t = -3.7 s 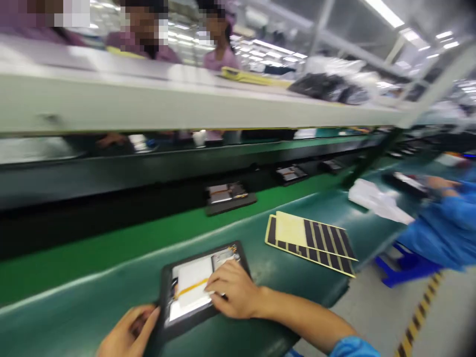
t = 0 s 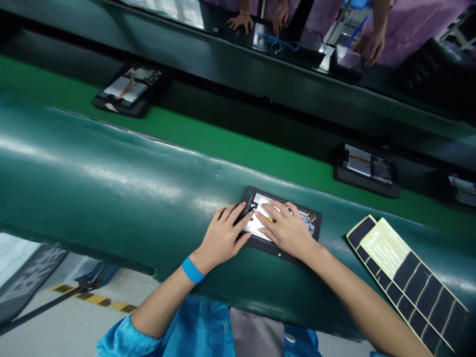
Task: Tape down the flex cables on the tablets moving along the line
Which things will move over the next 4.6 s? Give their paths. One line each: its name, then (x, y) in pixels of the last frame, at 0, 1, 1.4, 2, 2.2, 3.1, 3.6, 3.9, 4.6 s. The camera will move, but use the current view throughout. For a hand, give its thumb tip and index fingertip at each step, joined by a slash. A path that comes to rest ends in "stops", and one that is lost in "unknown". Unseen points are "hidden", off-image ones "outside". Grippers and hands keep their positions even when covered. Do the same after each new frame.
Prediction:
yellow sheet of black tape, partly used: (413, 275) (413, 275) (402, 267) (398, 264) (400, 260) (383, 264) (380, 284) (386, 269) (390, 275)
left hand: (249, 232)/(252, 214) (275, 241)/(283, 224) (318, 274)/(330, 264) (339, 273)/(350, 262) (369, 278)/(387, 253) (371, 264)/(370, 243) (373, 264)/(373, 264) (381, 265)/(379, 262) (389, 272)/(379, 268)
right hand: (260, 228)/(256, 214) (348, 250)/(359, 235) (378, 264)/(374, 253) (425, 260)/(424, 255) (446, 273)/(454, 254) (423, 296)/(422, 264) (435, 306)/(426, 295) (440, 305)/(446, 276) (416, 309)/(436, 286)

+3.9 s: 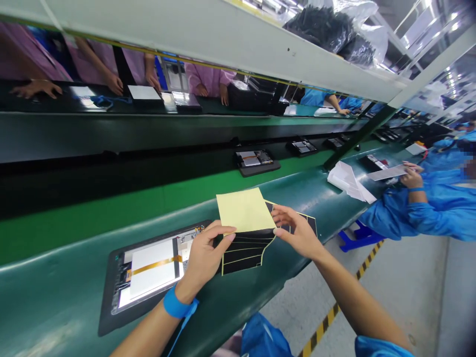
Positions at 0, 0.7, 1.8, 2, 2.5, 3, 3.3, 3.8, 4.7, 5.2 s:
yellow sheet of black tape, partly used: (246, 231) (248, 234) (264, 260) (273, 264) (269, 259) (267, 259) stops
left hand: (233, 233)/(237, 231) (237, 235)/(238, 236) (254, 256)/(246, 273) (259, 281)/(255, 297) (256, 286)/(253, 261) (262, 282)/(252, 255) (258, 279)/(249, 251) stops
right hand: (272, 229)/(271, 209) (266, 242)/(265, 220) (269, 228)/(270, 228) (265, 232)/(266, 234) (259, 227)/(255, 227) (255, 243)/(251, 243) (253, 242)/(250, 243) (254, 242)/(251, 244) (257, 243)/(256, 247) (251, 239)/(254, 242)

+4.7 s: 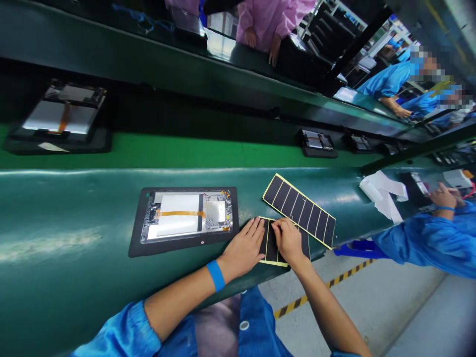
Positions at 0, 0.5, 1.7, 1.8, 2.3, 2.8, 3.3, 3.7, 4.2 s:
black tape strip: hidden hidden hidden (299, 268) (297, 290) (286, 284) (218, 244) (214, 244) (167, 268)
left hand: (266, 256)/(264, 228) (265, 255)/(264, 229) (268, 263)/(266, 229) (268, 263)/(266, 229) (266, 266)/(266, 230) (267, 261)/(265, 222) (203, 252)/(247, 237) (200, 244)/(242, 231) (150, 229)/(201, 205)
right hand: (275, 224)/(271, 227) (269, 219)/(269, 222) (290, 254)/(288, 258) (294, 259)/(292, 263) (302, 289)/(301, 293) (295, 276)/(290, 279) (228, 239)/(229, 240) (218, 248)/(223, 245) (208, 277)/(216, 244)

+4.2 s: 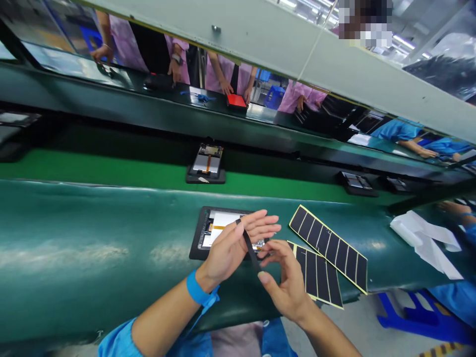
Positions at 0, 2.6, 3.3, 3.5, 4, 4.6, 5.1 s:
open tablet on black foam pad: (227, 233) (227, 233) (229, 233) (228, 232) (221, 229) (223, 230) (180, 164)
black tape strip: (250, 247) (149, 276) hidden hidden hidden hidden hidden
left hand: (243, 222)/(266, 212) (134, 309)/(169, 262) (202, 250)/(207, 233) (205, 249)/(210, 231) (209, 248)/(213, 230) (189, 238)/(189, 222) (173, 268)/(178, 245)
right hand: (260, 273)/(267, 246) (224, 239)/(226, 245) (216, 225)/(215, 228) (216, 225)/(215, 228) (218, 220)/(216, 218) (242, 265)/(236, 239) (196, 196)/(195, 181)

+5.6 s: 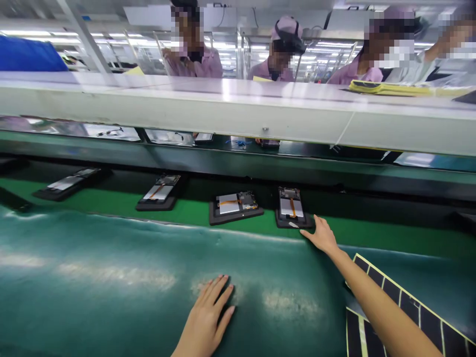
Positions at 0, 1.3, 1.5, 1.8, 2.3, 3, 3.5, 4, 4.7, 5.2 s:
open tablet on black foam pad: (292, 207) (300, 279) (270, 274) (268, 277) (266, 294) (272, 294) stops
left hand: (232, 307)/(234, 286) (234, 309)/(239, 289) (227, 304)/(229, 285) (224, 284)/(226, 277) (229, 285)/(231, 283) (238, 290)/(241, 285) (237, 305)/(247, 290) (238, 308)/(247, 290) stops
right hand: (302, 228)/(308, 215) (298, 320)/(295, 315) outside/(257, 356) (277, 256)/(273, 242) (270, 282)/(262, 268) (249, 314)/(245, 289) (250, 314)/(246, 289) (249, 315)/(246, 290) (251, 312)/(244, 290) (245, 283)/(247, 280)

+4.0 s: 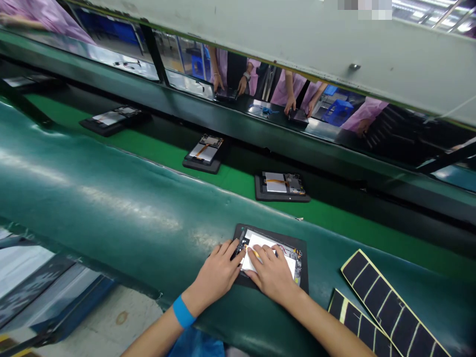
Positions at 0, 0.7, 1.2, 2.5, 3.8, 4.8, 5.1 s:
open tablet on black foam pad: (269, 259) (269, 259) (269, 259) (269, 257) (268, 260) (266, 256) (264, 251)
left hand: (237, 262)/(247, 250) (236, 264)/(244, 250) (235, 264)/(244, 251) (247, 268)/(247, 288) (240, 263)/(247, 248) (233, 261)/(238, 247) (231, 265)/(237, 251)
right hand: (245, 270)/(246, 250) (248, 268)/(244, 250) (247, 244)/(248, 243) (248, 262)/(246, 267) (263, 247)/(263, 240) (280, 302)/(275, 270) (285, 277)/(280, 250)

